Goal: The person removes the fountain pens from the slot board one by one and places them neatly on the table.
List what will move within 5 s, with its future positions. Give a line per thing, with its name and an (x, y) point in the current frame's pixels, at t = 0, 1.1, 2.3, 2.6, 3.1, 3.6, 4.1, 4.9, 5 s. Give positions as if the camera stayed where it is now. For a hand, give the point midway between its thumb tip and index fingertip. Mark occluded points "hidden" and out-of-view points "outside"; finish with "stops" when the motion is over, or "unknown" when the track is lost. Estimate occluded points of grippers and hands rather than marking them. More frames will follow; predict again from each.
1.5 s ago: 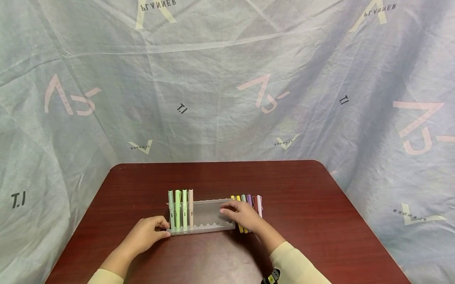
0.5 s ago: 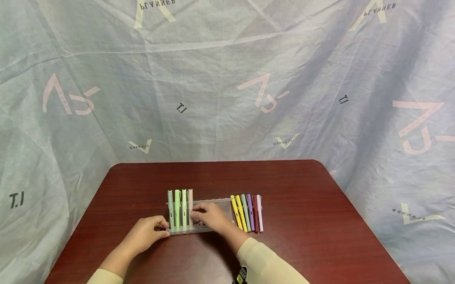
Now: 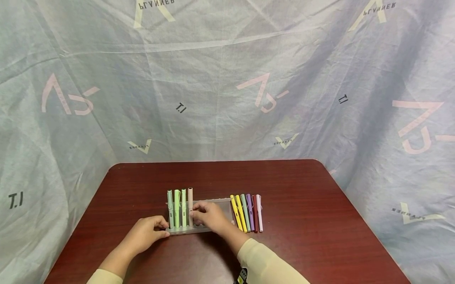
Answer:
pale peach fountain pen: (191, 207) (211, 207) (241, 202) (252, 201) (266, 206) (266, 210) stops
right hand: (193, 214) (212, 211) (242, 204) (254, 203) (267, 207) (268, 212) (268, 213) (262, 203) (254, 205)

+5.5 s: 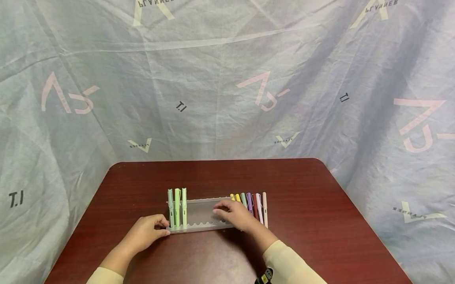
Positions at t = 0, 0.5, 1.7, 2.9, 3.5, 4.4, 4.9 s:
pale whitish-green fountain pen: (184, 207) (184, 207) (185, 206) (214, 205) (225, 205) (247, 202) (269, 201)
right hand: (216, 210) (194, 210) (187, 211) (214, 210) (226, 209) (248, 204) (270, 203)

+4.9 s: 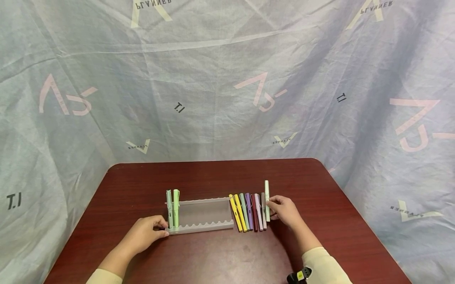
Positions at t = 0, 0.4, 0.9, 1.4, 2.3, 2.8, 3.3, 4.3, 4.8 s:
pale whitish-green fountain pen: (267, 200) (269, 210) stops
right hand: (269, 203) (272, 212) (272, 213) (271, 211) (243, 203) (213, 211) (189, 213) (177, 215) (179, 212)

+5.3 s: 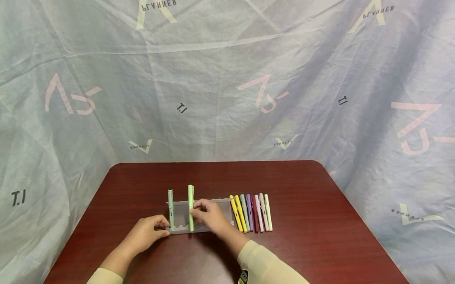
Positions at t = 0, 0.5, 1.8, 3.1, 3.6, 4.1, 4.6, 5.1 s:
lime green fountain pen: (191, 207) (206, 208) (240, 205) (276, 209) (275, 212) stops
right hand: (192, 212) (207, 211) (241, 207) (277, 210) (277, 213) (277, 213) (274, 203) (236, 207)

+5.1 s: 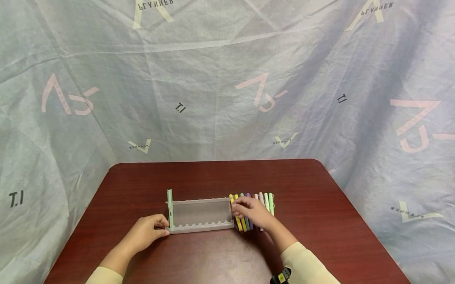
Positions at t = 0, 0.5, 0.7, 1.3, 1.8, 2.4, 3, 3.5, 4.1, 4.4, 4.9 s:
mint green fountain pen: (171, 208) (171, 208) (171, 208) (171, 208) (170, 208) (171, 209) (175, 204) (191, 206) (209, 206) (216, 206) (224, 205)
right hand: (235, 206) (202, 212) (193, 212) (177, 214) (172, 214) (173, 216) (177, 210) (193, 212) (211, 211) (218, 210) (227, 210)

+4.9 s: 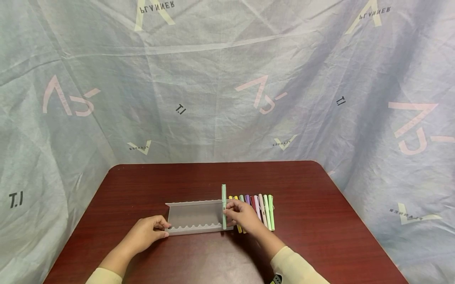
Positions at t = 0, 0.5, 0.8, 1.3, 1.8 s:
mint green fountain pen: (224, 207) (236, 206) (243, 205) (257, 205) (270, 204)
right hand: (227, 211) (238, 211) (246, 210) (259, 209) (270, 208)

